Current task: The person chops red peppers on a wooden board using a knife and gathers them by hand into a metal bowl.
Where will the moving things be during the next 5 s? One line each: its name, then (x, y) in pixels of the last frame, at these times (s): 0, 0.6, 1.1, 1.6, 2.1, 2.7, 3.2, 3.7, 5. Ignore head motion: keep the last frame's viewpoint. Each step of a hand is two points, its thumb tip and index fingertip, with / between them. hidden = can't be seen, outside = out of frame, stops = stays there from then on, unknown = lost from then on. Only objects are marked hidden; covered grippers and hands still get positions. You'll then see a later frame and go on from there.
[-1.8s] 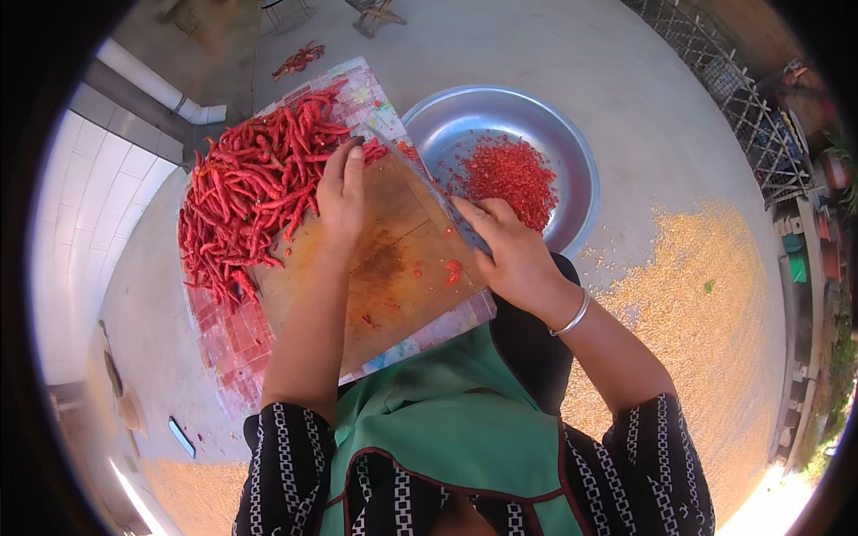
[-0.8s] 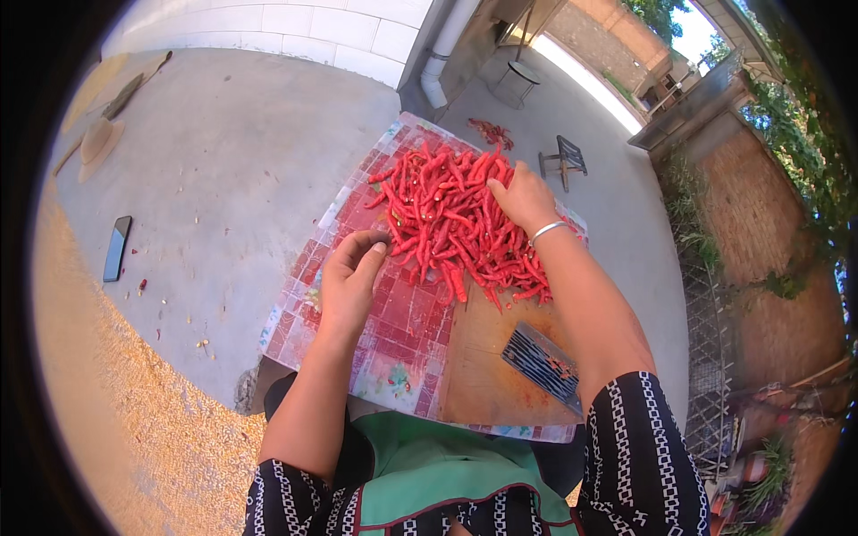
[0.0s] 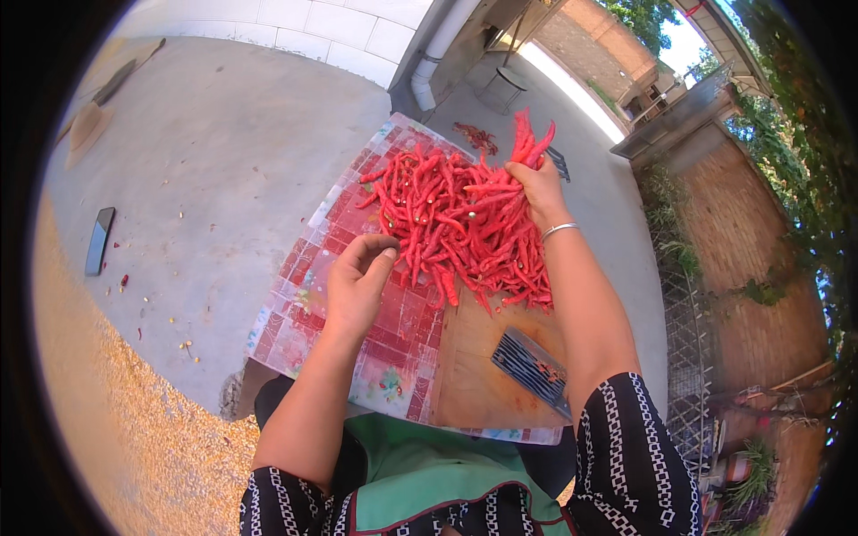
bunch of red chili peppers: (523, 161) (427, 283) (420, 280) (421, 314) (450, 329) (437, 319) (432, 320) (404, 309) (412, 302)
left hand: (390, 250)/(393, 241) (447, 278)/(442, 259) (433, 279)/(438, 258) (426, 296)/(443, 275) (472, 334)/(468, 299) (448, 305)/(451, 288) (449, 318)/(453, 296) (422, 292)/(423, 274) (426, 277)/(422, 260)
right hand: (509, 162)/(516, 153) (450, 280)/(454, 262) (462, 294)/(467, 271) (479, 275)/(473, 266) (444, 262)/(442, 264) (455, 273)/(432, 273) (449, 275)/(439, 250) (509, 239)/(507, 232) (453, 279)/(451, 277)

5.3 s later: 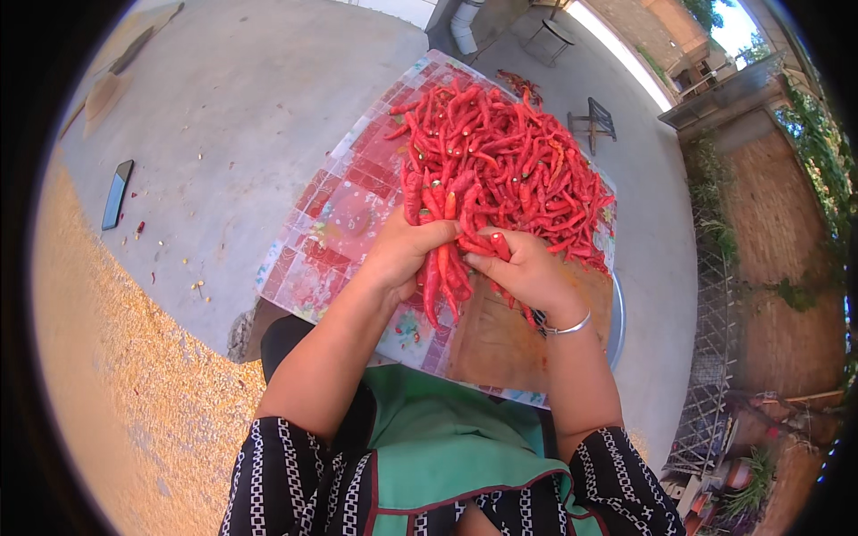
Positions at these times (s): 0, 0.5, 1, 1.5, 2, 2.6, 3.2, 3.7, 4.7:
cleaver with striped blade: (540, 320) (540, 320) (540, 320) (540, 320) (540, 320) (540, 320) (616, 326) (606, 339) (598, 299)
bunch of red chili peppers: (440, 241) (451, 244) (438, 237) (451, 234) (449, 257) (486, 281) (548, 283) (560, 311) (548, 315)
left hand: (458, 222)/(461, 199) (469, 230)/(467, 199) (448, 210)/(449, 192) (464, 230)/(468, 200) (469, 255)/(466, 215) (503, 283)/(500, 256) (539, 300)/(550, 268) (550, 339)/(575, 276) (552, 330)/(565, 294)
right hand: (469, 250)/(464, 244) (481, 205)/(453, 193) (459, 232)/(451, 210) (472, 209)/(462, 180) (459, 246)/(466, 191) (518, 295)/(512, 277) (603, 374)/(612, 353) (591, 378)/(599, 356) (561, 300)/(559, 298)

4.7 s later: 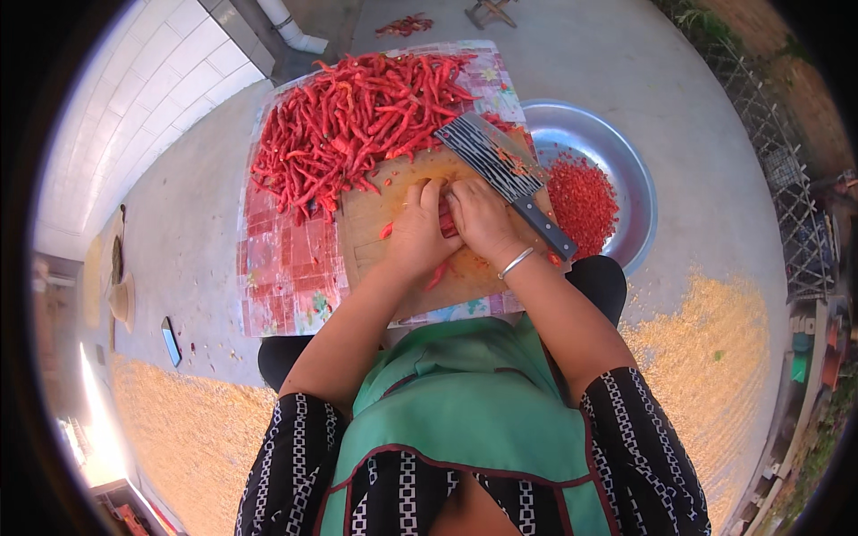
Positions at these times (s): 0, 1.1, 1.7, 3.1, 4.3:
cleaver with striped blade: (499, 166) (496, 148) (477, 187) (466, 191) (462, 194)
bunch of red chili peppers: (445, 220) (469, 220) stops
left hand: (462, 230)/(444, 190) (478, 238)/(466, 230) stops
right hand: (450, 197)/(452, 195) (552, 203)/(550, 179) (538, 226)/(539, 216) (526, 229)/(524, 216) (519, 226)/(519, 214)

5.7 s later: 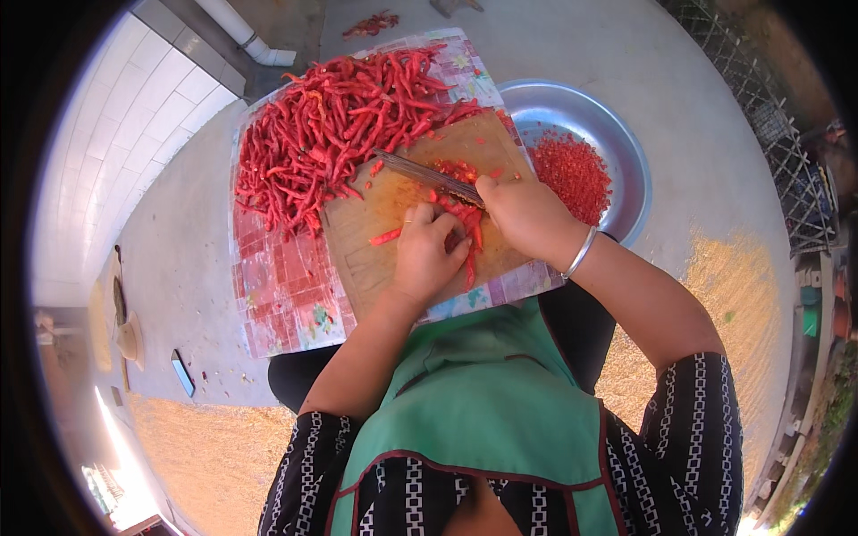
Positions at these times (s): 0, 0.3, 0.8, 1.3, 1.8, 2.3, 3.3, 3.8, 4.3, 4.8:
cleaver with striped blade: (437, 181) (448, 195) (438, 194) (441, 192) (439, 188) (427, 195) (424, 191) (420, 202) (434, 214) (429, 215)
left hand: (465, 245)/(456, 233) (462, 241)/(458, 229) (463, 242)/(458, 230) (464, 240)/(459, 228) (463, 237)/(458, 226) (465, 249)/(459, 228) (448, 245)/(439, 234) (455, 247)/(444, 238) stops
right hand: (498, 206)/(496, 196) (529, 231)/(527, 220) (513, 225)/(510, 217) (509, 221)/(509, 209) (507, 223)/(503, 211) (491, 223)/(491, 212) (493, 222)/(492, 212) (494, 232)/(491, 221) (508, 245)/(505, 233) (500, 240)/(497, 229)

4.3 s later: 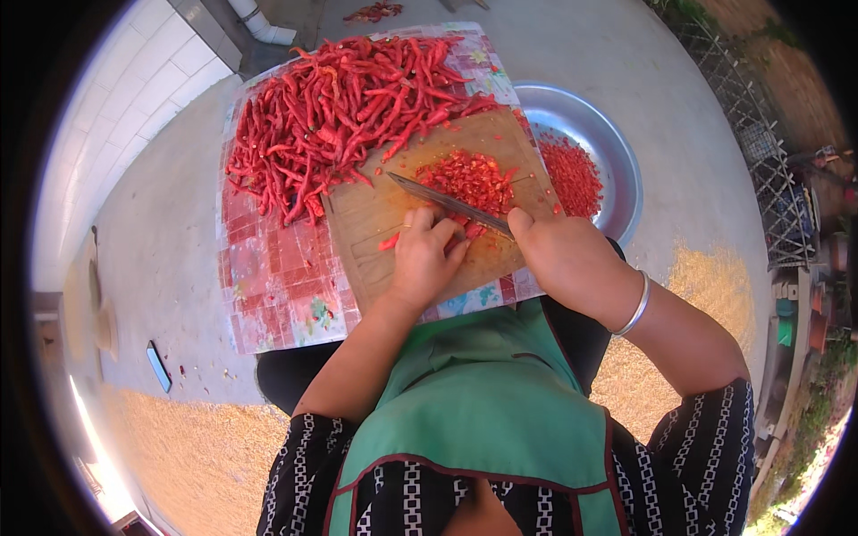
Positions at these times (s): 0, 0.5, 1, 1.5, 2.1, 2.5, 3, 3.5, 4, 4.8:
cleaver with striped blade: (456, 205) (449, 206) (440, 203) (436, 203) (437, 179) (431, 181) (440, 190) (435, 181) (435, 190) (446, 180)
left hand: (465, 244)/(458, 235) (463, 246)/(458, 234) (464, 248)/(461, 234) (460, 250)/(458, 237) (472, 238)/(469, 218) (464, 248)/(453, 222) (459, 242)/(454, 232) stops
right hand: (529, 243)/(529, 231) (521, 237)/(519, 226) (511, 237)/(507, 223) (499, 231)/(499, 220) (500, 213)/(501, 205) (499, 217)/(500, 210) (520, 229)/(520, 220) (511, 228)/(511, 214) (515, 231)/(514, 221) (509, 225)/(509, 215)

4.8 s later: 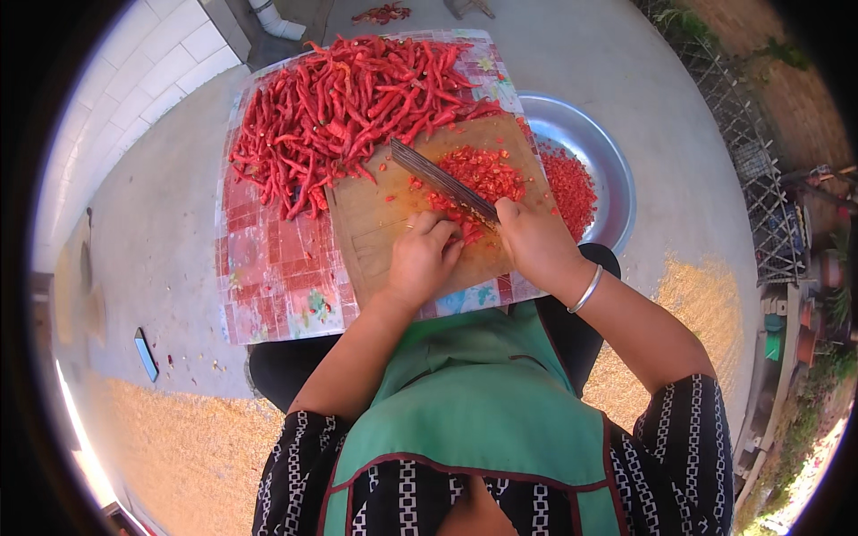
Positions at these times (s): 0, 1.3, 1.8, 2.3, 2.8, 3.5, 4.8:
cleaver with striped blade: (449, 182) (471, 170) (472, 182) (444, 199) (443, 204) (443, 201) (433, 201)
bunch of red chili peppers: (471, 189) (461, 211) (462, 210) (467, 194) (470, 185) stops
left hand: (458, 244)/(455, 231) (442, 200)/(442, 187) (466, 247)/(443, 215) (464, 249)/(449, 231) (461, 244)/(453, 234) stops
right hand: (508, 228)/(509, 219) (522, 224)/(531, 207) (521, 230)/(531, 216) (510, 235)/(509, 228) (503, 239)/(504, 233) (502, 240)/(500, 232) (499, 240)/(497, 230)

